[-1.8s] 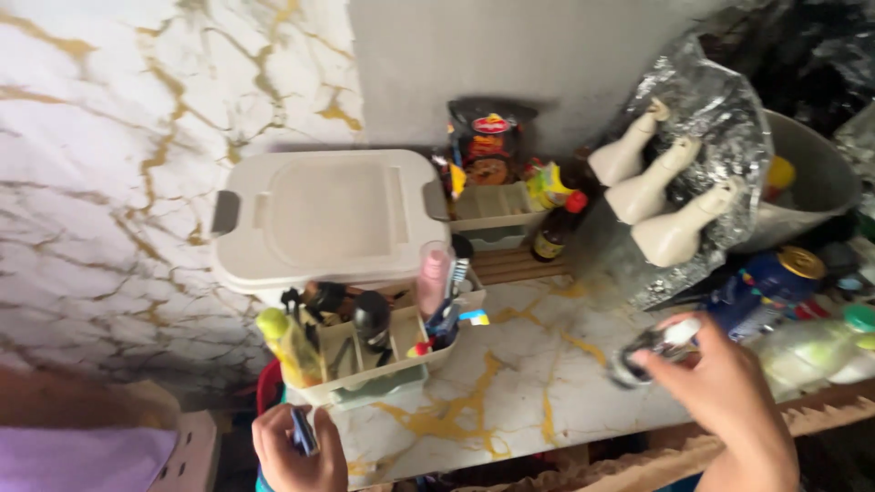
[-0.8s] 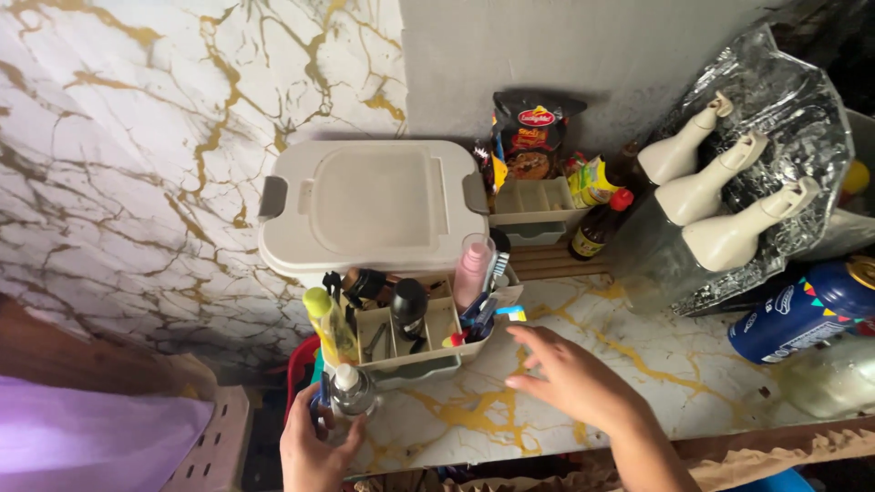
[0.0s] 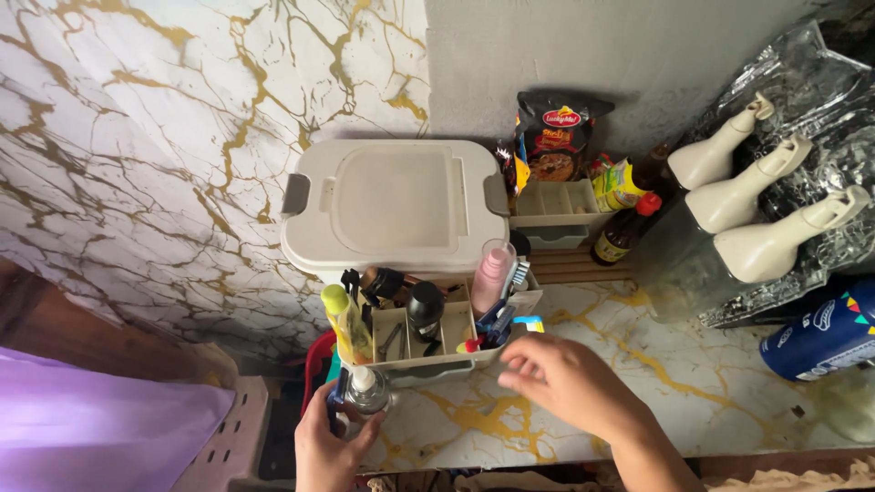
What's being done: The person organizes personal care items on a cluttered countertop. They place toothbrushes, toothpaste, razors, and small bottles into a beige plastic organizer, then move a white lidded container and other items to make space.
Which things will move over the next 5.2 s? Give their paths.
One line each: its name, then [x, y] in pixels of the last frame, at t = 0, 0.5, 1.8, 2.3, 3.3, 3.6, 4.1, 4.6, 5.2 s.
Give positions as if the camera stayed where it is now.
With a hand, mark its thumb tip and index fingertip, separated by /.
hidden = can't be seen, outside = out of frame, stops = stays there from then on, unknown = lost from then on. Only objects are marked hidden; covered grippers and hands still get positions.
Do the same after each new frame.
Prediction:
small clear spray bottle: [366, 391] [379, 393] [452, 295] [542, 255] [548, 343] [550, 341] [553, 336] [557, 330] [534, 322]
blue disposable razor: [339, 394] [349, 394] [426, 347] [444, 349] [479, 323] [409, 324] [401, 326] [401, 336] [277, 380]
bunch of toothbrushes: [499, 316] [499, 316] [499, 316] [499, 316] [499, 316] [500, 297] [494, 314] [452, 336] [355, 371]
left hand: [380, 418]/[345, 383] [393, 420]/[358, 377] [430, 357]/[419, 349] [449, 357]/[439, 342] [493, 330]/[471, 302] [450, 320]/[422, 299] [439, 317]/[396, 288] [461, 345]/[428, 295] [354, 374]/[335, 332]
right hand: [504, 379]/[510, 360] [496, 382]/[515, 348] [445, 278]/[451, 239] [584, 253]/[599, 214] [563, 329]/[577, 298] [495, 328]/[518, 287] [475, 307]/[492, 294] [437, 336]/[443, 323] [544, 321]/[552, 298]

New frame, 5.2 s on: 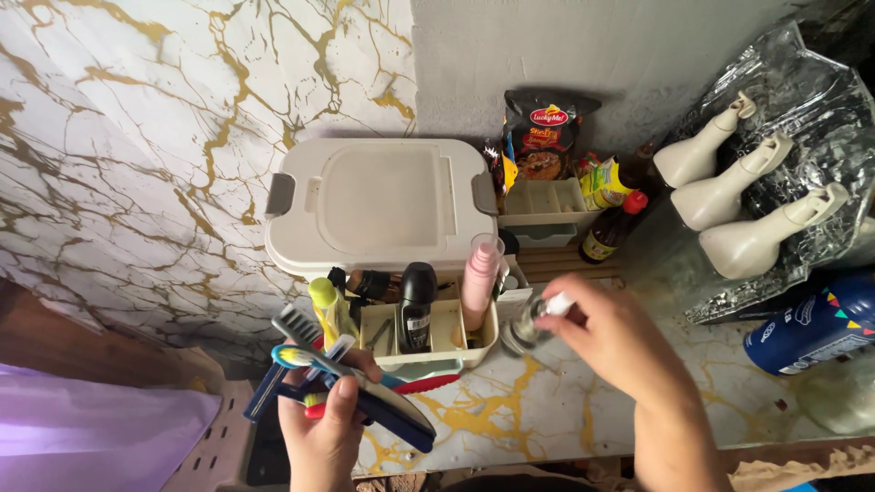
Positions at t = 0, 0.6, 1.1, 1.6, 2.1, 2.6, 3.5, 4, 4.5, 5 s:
small clear spray bottle: [530, 325] [486, 309] [564, 340] [570, 335] [576, 330] [576, 330] [513, 332] [524, 341] stops
blue disposable razor: [268, 390] [289, 369] [291, 359] [443, 254] [457, 279] [450, 301] [437, 338] [518, 388] [488, 325] [521, 345]
bunch of toothbrushes: [349, 380] [358, 366] [365, 358] [477, 273] [483, 290] [496, 289] [505, 315] stops
left hand: [348, 382]/[328, 338] [356, 362]/[339, 335] [362, 353]/[341, 322] [483, 270]/[453, 237] [499, 301]/[454, 250] [486, 307]/[464, 269] [470, 337]/[452, 334] [521, 389]/[516, 345] [441, 391]/[468, 367] [520, 407]/[568, 373]
right hand: [540, 323]/[547, 300] [488, 304]/[498, 274] [567, 342]/[568, 315] [520, 363]/[520, 309] [478, 343]/[496, 311] [478, 344]/[491, 319] [515, 328]/[526, 303] [512, 391]/[514, 372] [483, 339]/[478, 323] [585, 352]/[613, 321]

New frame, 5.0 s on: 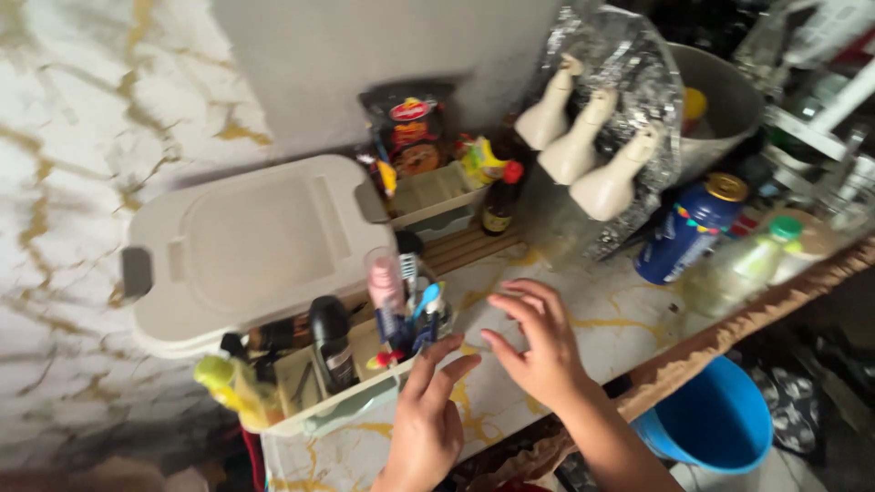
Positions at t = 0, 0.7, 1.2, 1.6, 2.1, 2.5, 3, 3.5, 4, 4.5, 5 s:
clear bottle with green cap: [738, 269] [738, 269] [738, 269] [775, 291] [593, 275] [542, 227] stops
small white bottle with lime green pump: [760, 260] [760, 260] [760, 260] [760, 260] [760, 260] [760, 260] [760, 260] [800, 268] [713, 324] [520, 337] [503, 344]
white jar with beige lid: [803, 243] [803, 243] [803, 243] [803, 243] [803, 243] [803, 243] [803, 243] [833, 253] outside [573, 311] [498, 278]
left hand: [439, 407]/[471, 360] [642, 366]/[667, 323] [829, 278]/[823, 229] outside [660, 241]/[656, 193] [586, 195]/[568, 153] [780, 252]/[794, 232] [856, 282]/outside [774, 327]/[788, 282] [554, 348]/[547, 311] [525, 354]/[517, 318]
right hand: [485, 333]/[497, 298] [746, 300]/[794, 271] outside outside [871, 274]/outside [867, 276]/outside outside [829, 271]/outside outside [584, 342]/[596, 281] [517, 306]/[510, 282]

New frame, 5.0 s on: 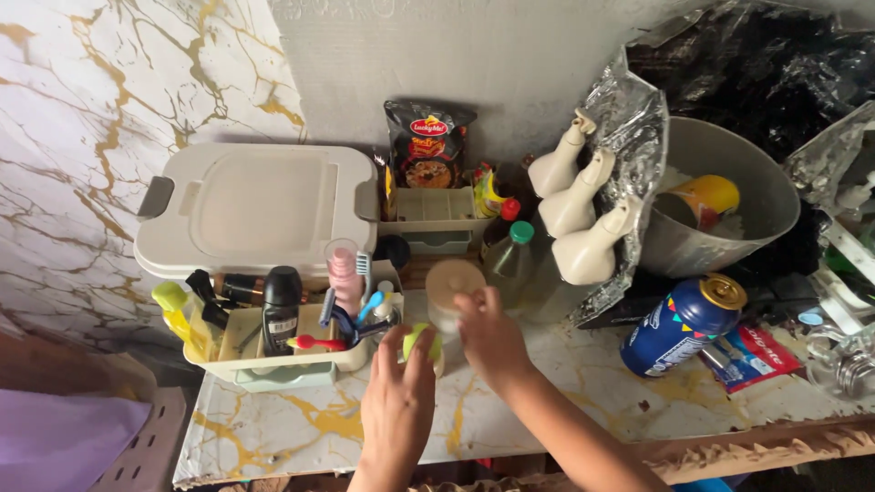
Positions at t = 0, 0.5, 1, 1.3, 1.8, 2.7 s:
small white bottle with lime green pump: [422, 350] [429, 328] [417, 281] [413, 271] [405, 263] [405, 263]
white jar with beige lid: [455, 292] [439, 250] [446, 241] stops
left hand: [429, 363]/[429, 326] [431, 354]/[434, 307] [432, 368]/[425, 326] [439, 376]/[433, 335] [559, 393]/[569, 361] [721, 437]/[734, 405]
right hand: [459, 323]/[457, 298] [461, 291]/[445, 262] [424, 298]/[428, 273] [423, 292]/[426, 271] [599, 381]/[598, 355] [718, 365]/[735, 366]

